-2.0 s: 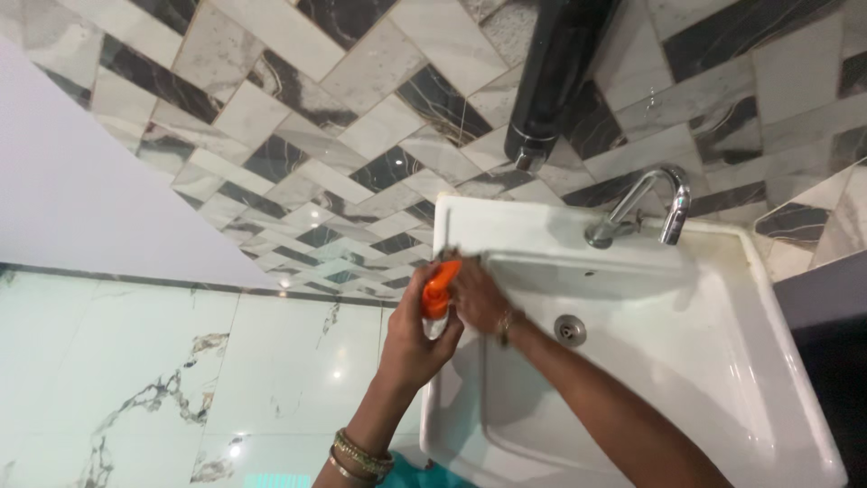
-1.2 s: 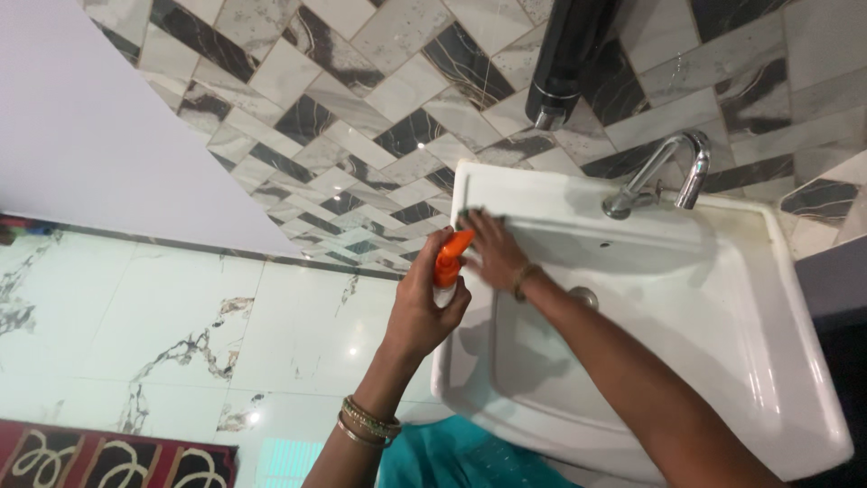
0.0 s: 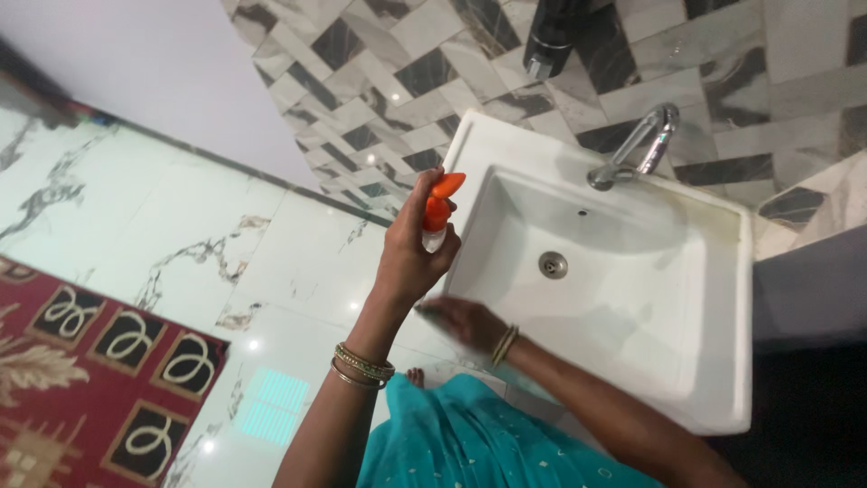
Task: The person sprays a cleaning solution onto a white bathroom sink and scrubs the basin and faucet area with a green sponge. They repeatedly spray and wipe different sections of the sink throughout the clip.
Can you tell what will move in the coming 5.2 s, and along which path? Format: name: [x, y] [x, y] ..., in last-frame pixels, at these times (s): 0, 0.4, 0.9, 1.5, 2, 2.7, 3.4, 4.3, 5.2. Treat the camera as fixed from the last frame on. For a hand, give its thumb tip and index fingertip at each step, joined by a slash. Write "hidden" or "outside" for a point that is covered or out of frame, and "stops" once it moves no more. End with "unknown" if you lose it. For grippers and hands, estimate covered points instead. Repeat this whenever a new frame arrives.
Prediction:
spray bottle with orange nozzle: [438, 211] [430, 219] [443, 220] [564, 243] [649, 290] [638, 267] [581, 241] [503, 219] [472, 205]
green scrub pad: [431, 314] [465, 336] [506, 362] [568, 380] [628, 323] [691, 264] [679, 229] [580, 207] [503, 178]
left hand: [450, 230]/[436, 169] [445, 238]/[424, 178] [455, 237]/[441, 178] [569, 265]/[581, 202] [639, 312]/[681, 257] [633, 292]/[662, 232] [585, 262]/[592, 204] [510, 244]/[514, 186] [476, 233]/[484, 172]
right hand: [433, 319]/[421, 307] [417, 279]/[412, 250] [520, 386]/[501, 364] [574, 399]/[560, 374] [563, 418]/[553, 380] [692, 268]/[711, 247] [679, 228]/[703, 217] [566, 207]/[603, 207] [510, 189]/[515, 175]

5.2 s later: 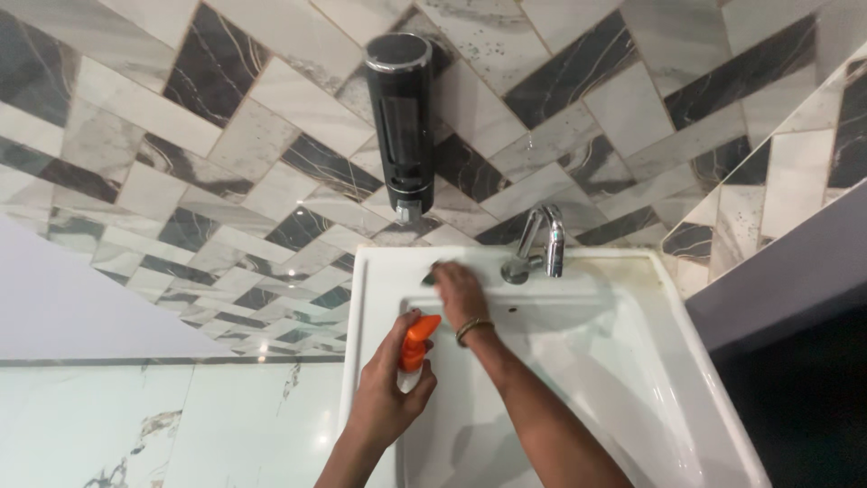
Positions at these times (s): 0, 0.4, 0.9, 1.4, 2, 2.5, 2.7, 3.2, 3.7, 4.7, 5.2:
spray bottle with orange nozzle: [415, 348] [390, 351] [369, 351] [363, 338] [359, 338] [358, 331] [370, 338] [380, 345] [372, 335] [416, 318] [450, 313]
green scrub pad: [433, 277] [504, 203] [519, 94] [474, 208] [380, 85] [439, 76] [466, 223] [424, 247] [390, 268] [589, 272] [598, 261]
small green scrub pad piece: hidden hidden hidden hidden [347, 395] [347, 395] [347, 395] [442, 357] hidden hidden hidden
left hand: [429, 374]/[414, 310] [404, 375]/[387, 316] [386, 371]/[369, 313] [384, 361]/[361, 301] [381, 360]/[353, 299] [380, 351]/[351, 294] [389, 359]/[369, 298] [397, 367]/[380, 304] [390, 360]/[366, 298] [430, 341]/[416, 281] [466, 340]/[451, 277]
right hand: [444, 284]/[443, 269] [460, 226]/[504, 217] [505, 113]/[528, 83] [482, 202]/[497, 184] [370, 110]/[396, 59] [424, 102]/[470, 52] [467, 243]/[478, 212] [474, 352]/[474, 345] [390, 283]/[391, 265] [598, 266]/[602, 264] [591, 276]/[599, 257]

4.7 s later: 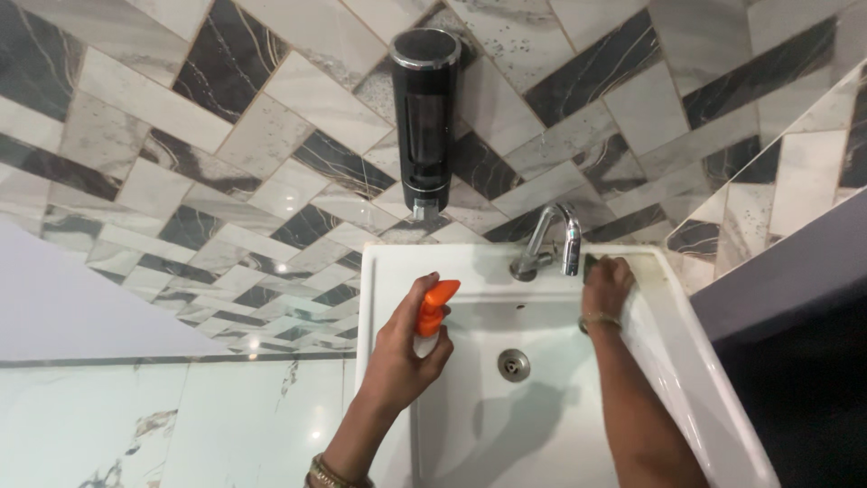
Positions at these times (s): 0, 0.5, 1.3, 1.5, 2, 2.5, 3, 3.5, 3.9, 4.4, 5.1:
spray bottle with orange nozzle: [432, 312] [467, 307] [507, 314] [520, 312] [512, 314] [535, 311] [523, 319] [528, 324] [510, 326] [482, 342] [416, 360]
green scrub pad: [591, 267] [600, 256] [581, 258] [578, 282] [573, 289] [567, 298] [560, 307] [547, 269] [566, 264] [614, 259] [478, 300]
left hand: [445, 335]/[432, 275] [482, 333]/[469, 271] [523, 336]/[507, 274] [535, 334]/[517, 266] [528, 339]/[510, 265] [551, 333]/[533, 263] [540, 340]/[520, 270] [543, 347]/[527, 276] [527, 348]/[508, 281] [499, 361]/[476, 298] [434, 380]/[412, 317]
right hand: [599, 261]/[603, 259] [593, 270]/[601, 252] [582, 268]/[584, 259] [579, 292]/[582, 284] [514, 237]/[523, 196] [547, 230]/[548, 232] [557, 308]/[556, 304] [545, 269]/[550, 238] [546, 274]/[585, 253] [607, 269]/[617, 260] [485, 314]/[480, 296]

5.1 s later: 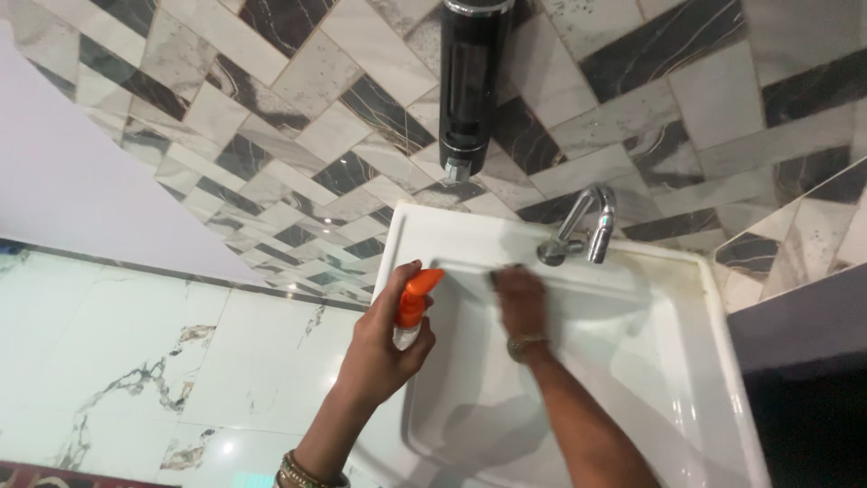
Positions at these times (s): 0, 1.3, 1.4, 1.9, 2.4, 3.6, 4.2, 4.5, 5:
spray bottle with orange nozzle: [413, 305] [416, 304] [416, 305] [398, 305] [404, 313] [440, 327] [505, 356] [553, 354] [576, 353]
green scrub pad: [499, 279] [500, 300] [468, 288] [493, 306] hidden [417, 411] [597, 473] [529, 459] [667, 368]
left hand: [428, 329]/[417, 264] [428, 334]/[423, 265] [429, 331]/[423, 263] [412, 334]/[408, 265] [417, 344]/[411, 272] [455, 350]/[442, 284] [520, 379]/[513, 310] [561, 380]/[566, 311] [588, 374]/[592, 307]
right hand: [502, 295]/[501, 276] [500, 292]/[511, 299] [458, 286]/[470, 284] [472, 313]/[495, 299] [423, 360]/[436, 326] [415, 420]/[410, 383] [593, 476]/[574, 463] [531, 457]/[518, 444] [666, 382]/[664, 375]

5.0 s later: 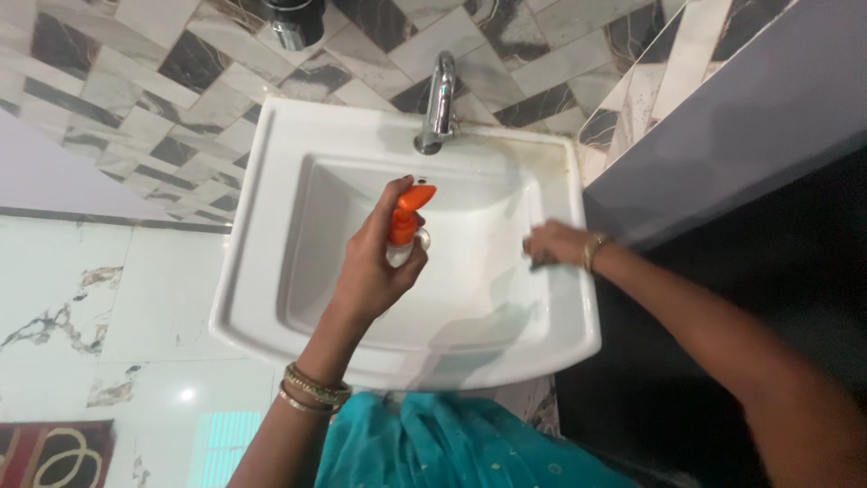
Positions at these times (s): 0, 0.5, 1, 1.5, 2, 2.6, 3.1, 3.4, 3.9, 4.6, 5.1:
spray bottle with orange nozzle: [404, 224] [408, 216] [383, 214] [320, 214] [293, 221] [255, 229] [264, 228] [273, 233] [300, 233] [259, 244] [257, 233]
green scrub pad: [534, 253] [548, 291] [537, 167] [486, 174] [359, 211] [392, 208] [480, 230] [356, 236] [385, 245] [365, 218] [334, 242]
left hand: [421, 244]/[408, 177] [428, 238]/[411, 172] [399, 232]/[382, 168] [343, 235]/[316, 170] [317, 238]/[284, 175] [279, 245]/[241, 183] [289, 244]/[256, 181] [299, 252]/[264, 188] [320, 258]/[289, 189] [281, 264]/[246, 200] [286, 254]/[237, 188]
right hand: [533, 265]/[533, 260] [545, 298]/[536, 284] [529, 177]/[543, 158] [461, 187]/[492, 169] [401, 185]/[393, 198] [367, 185]/[400, 197] [455, 257]/[470, 227] [354, 270]/[353, 240] [372, 277]/[379, 251] [352, 243]/[357, 221] [308, 274]/[314, 236]

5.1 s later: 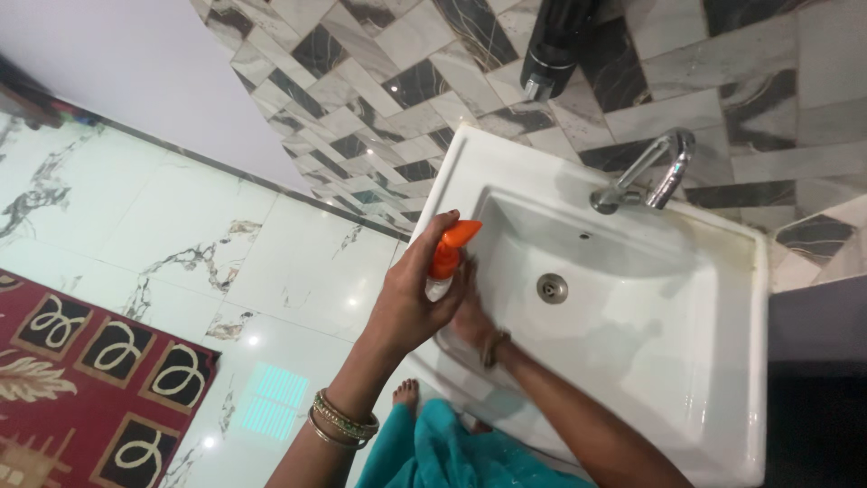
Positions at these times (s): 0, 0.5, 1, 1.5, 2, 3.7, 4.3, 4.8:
spray bottle with orange nozzle: [446, 258] [469, 256] [546, 280] [558, 284] [570, 280] [554, 284] [554, 279] [611, 289]
green scrub pad: [469, 264] [536, 331] [602, 396] [555, 308] [530, 349] [450, 386] [656, 461] [709, 300]
left hand: [459, 284]/[448, 214] [478, 283]/[476, 214] [553, 307]/[563, 232] [563, 310]/[577, 238] [577, 307]/[591, 237] [563, 303]/[575, 238] [560, 302]/[571, 233] [618, 312]/[633, 242]
right hand: [437, 288]/[451, 252] [427, 346]/[422, 315] [586, 407]/[597, 414] [544, 336]/[551, 321] [537, 377]/[530, 356] [467, 390]/[450, 379] [668, 484]/[662, 472] [715, 312]/[725, 289]

